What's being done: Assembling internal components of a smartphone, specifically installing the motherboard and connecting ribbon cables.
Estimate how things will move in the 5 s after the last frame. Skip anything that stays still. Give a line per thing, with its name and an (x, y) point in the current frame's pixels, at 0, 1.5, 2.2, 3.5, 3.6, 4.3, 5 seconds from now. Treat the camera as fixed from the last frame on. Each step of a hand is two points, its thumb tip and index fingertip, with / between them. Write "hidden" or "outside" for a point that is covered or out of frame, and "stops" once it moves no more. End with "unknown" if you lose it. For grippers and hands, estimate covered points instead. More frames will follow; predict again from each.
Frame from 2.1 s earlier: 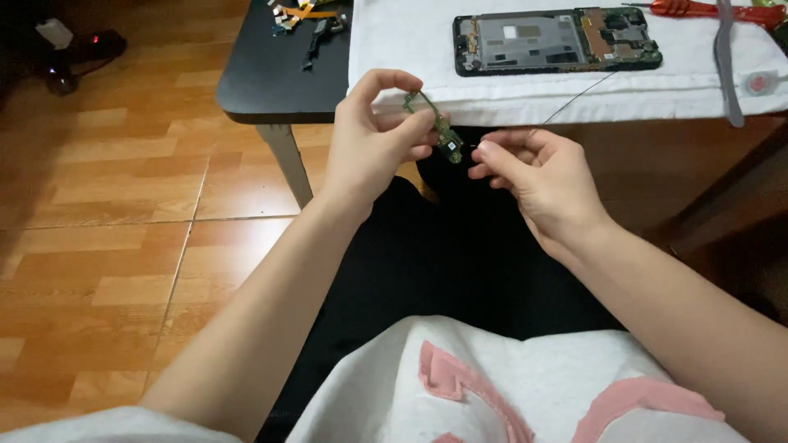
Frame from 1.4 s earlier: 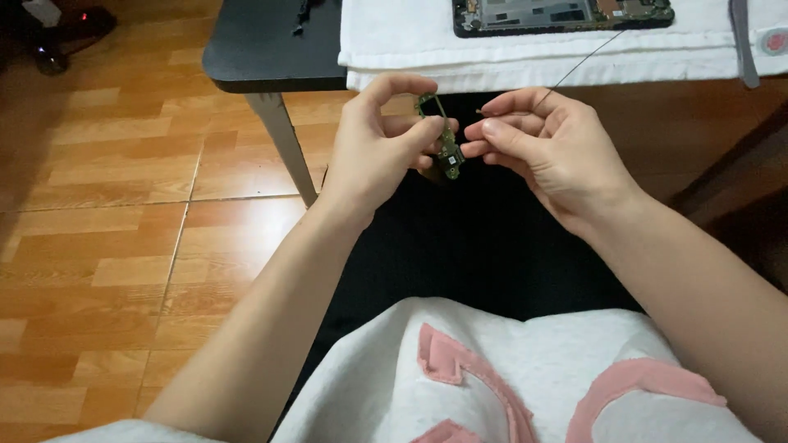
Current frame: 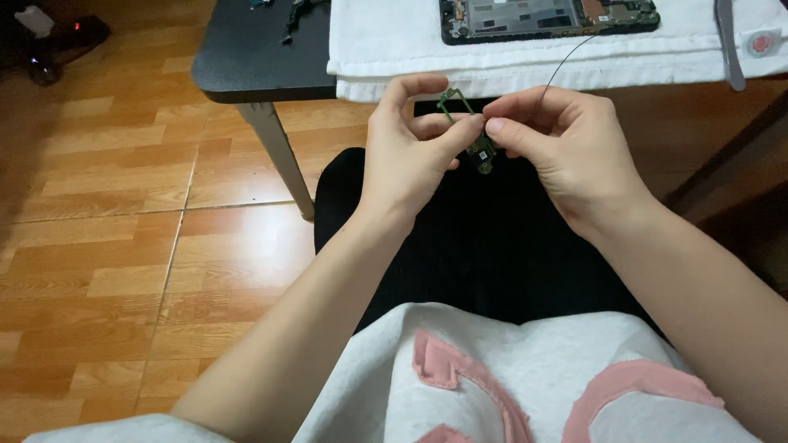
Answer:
small green circuit board: (473, 133) (477, 123) (478, 122) (466, 132) (462, 127) (468, 114) (472, 114)
left hand: (478, 119)/(448, 88) (473, 107)/(484, 81) (471, 107)/(485, 80) (455, 114)/(460, 106) (447, 111)/(448, 104) (464, 113)/(450, 112) (467, 117)/(458, 117)
right hand: (487, 128)/(486, 115) (488, 118)/(488, 123) stops

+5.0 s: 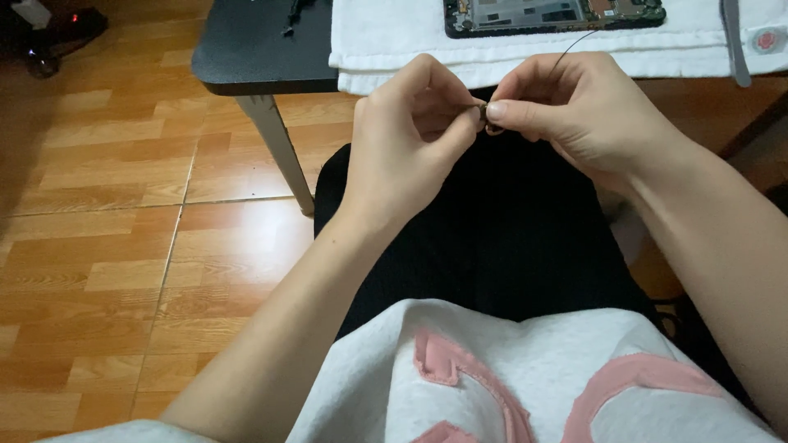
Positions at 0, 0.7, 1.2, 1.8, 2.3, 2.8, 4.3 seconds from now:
small green circuit board: (479, 110) (479, 112) (472, 78) (462, 21) (462, 12) (459, 13) (467, 9)
thin black antenna cable: (558, 62) (557, 61) (561, 64) (523, 54) hidden hidden hidden
left hand: (475, 112)/(466, 112) (474, 113)/(469, 109) (480, 66)/(457, 51) outside outside (446, 7)/outside (457, 11)/outside
right hand: (489, 113)/(492, 108) (487, 116)/(492, 109) (487, 113)/(484, 77) (528, 78)/(521, 78) (507, 11)/(506, 2) (492, 39)/(492, 6) (495, 50)/(486, 28)

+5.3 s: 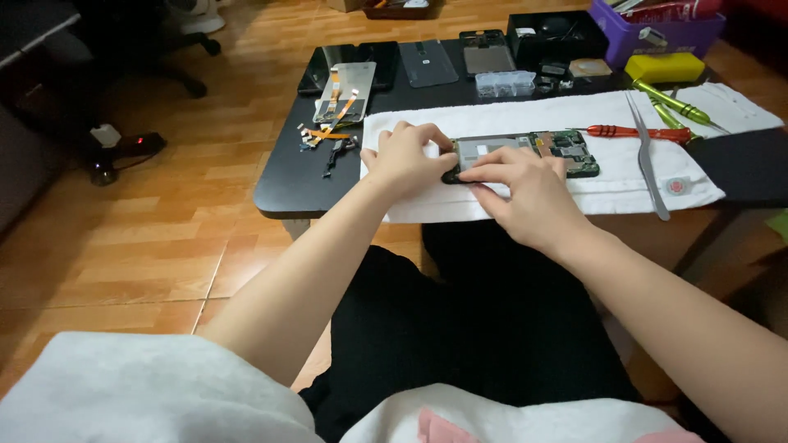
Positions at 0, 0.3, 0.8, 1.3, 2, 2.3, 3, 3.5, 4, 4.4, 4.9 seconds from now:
left hand: (454, 157)/(450, 147) (456, 156)/(449, 146) (451, 154)/(449, 151) (455, 158)/(451, 152) (462, 158)/(450, 150) (462, 163)/(450, 150) (458, 167)/(452, 149) (462, 171)/(451, 150) (456, 165)/(450, 148) (444, 165)/(450, 149) (450, 167)/(452, 153)
right hand: (474, 189)/(464, 183) (474, 188)/(463, 178) (474, 190)/(462, 181) (476, 191)/(465, 186) (476, 189)/(465, 180) (477, 190)/(465, 186) (495, 178)/(486, 166) (497, 178)/(490, 173) (488, 182)/(479, 180) (485, 175)/(476, 174) (482, 176)/(468, 177)

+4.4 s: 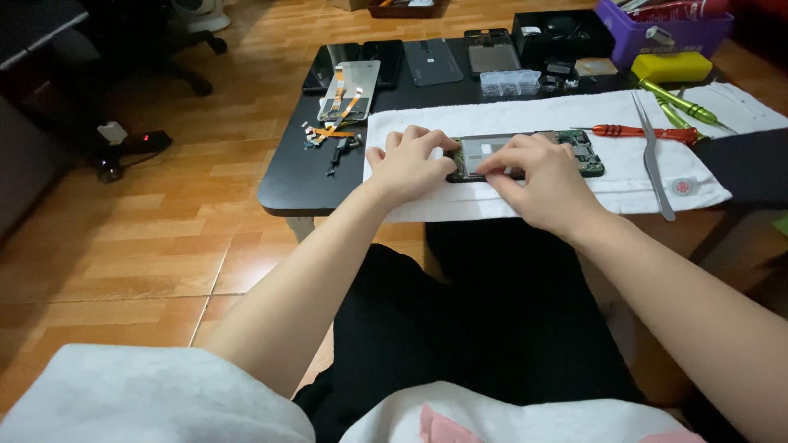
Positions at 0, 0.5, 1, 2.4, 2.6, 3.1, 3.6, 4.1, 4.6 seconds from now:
left hand: (448, 165)/(454, 149) (454, 167)/(456, 152) (450, 166)/(462, 153) (435, 169)/(444, 170) (437, 172)/(442, 172) (431, 175)/(449, 175) (434, 177)/(452, 178) (434, 181)/(456, 176) (425, 185)/(459, 176)
right hand: (490, 175)/(480, 174) (486, 176)/(472, 177) (477, 179)/(469, 179) (475, 181)/(466, 179) (479, 180)/(466, 184) (486, 181)/(473, 185) (490, 183)/(477, 181) stops

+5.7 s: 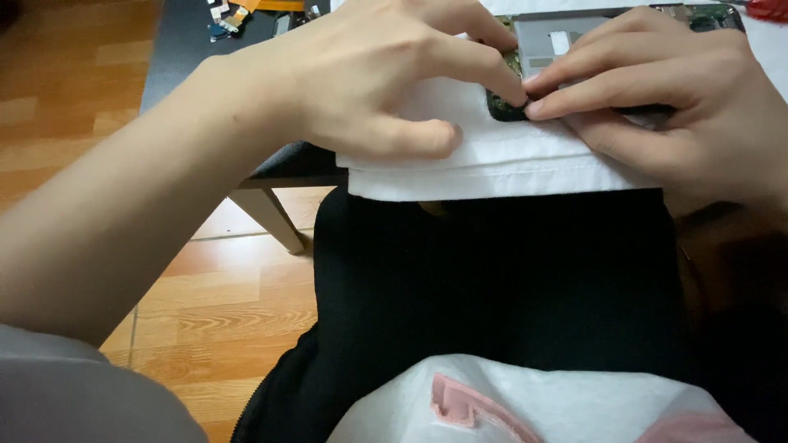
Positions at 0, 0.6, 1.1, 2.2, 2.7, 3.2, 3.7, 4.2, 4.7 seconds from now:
left hand: (444, 130)/(520, 93) (445, 137)/(520, 99) (458, 142)/(521, 105) (471, 153)/(520, 102) (464, 173)/(523, 111) (482, 123)/(524, 83) (492, 166)/(529, 105) (494, 117)/(525, 100) (529, 157)/(526, 97)
right hand: (565, 109)/(535, 111) (564, 110)/(535, 111) (570, 110)/(538, 114) (567, 115)/(536, 116) (570, 119)/(535, 119) (577, 128)/(564, 130) (575, 136)/(550, 121) outside (657, 165)/(679, 101)

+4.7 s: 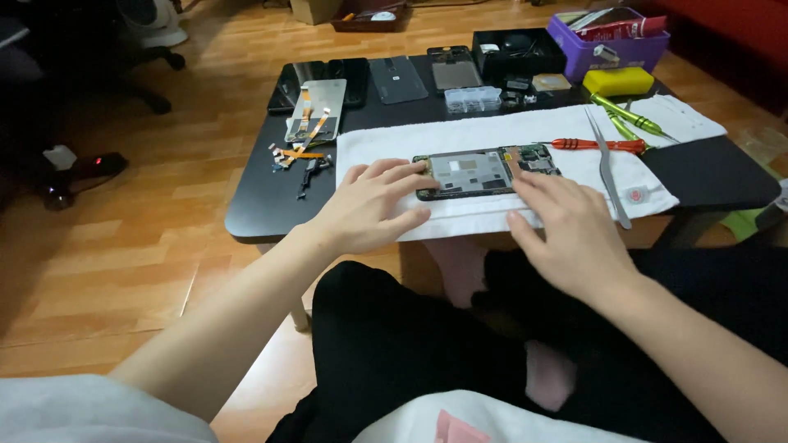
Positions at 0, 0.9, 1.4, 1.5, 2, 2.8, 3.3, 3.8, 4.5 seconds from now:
left hand: (430, 209)/(436, 188) (445, 190)/(433, 192) (441, 187)/(431, 193) (441, 188)/(431, 193) (439, 185)/(432, 192) (433, 187)/(438, 183) (435, 187)/(436, 179) (434, 143)/(431, 133) (398, 100)/(405, 99)
right hand: (508, 217)/(512, 187) (547, 183)/(552, 186) (542, 182)/(555, 184) (539, 182)/(550, 184) (543, 184)/(530, 166) (539, 181)/(533, 175) (542, 181)/(534, 175) (522, 156)/(517, 100) (55, 402)/outside

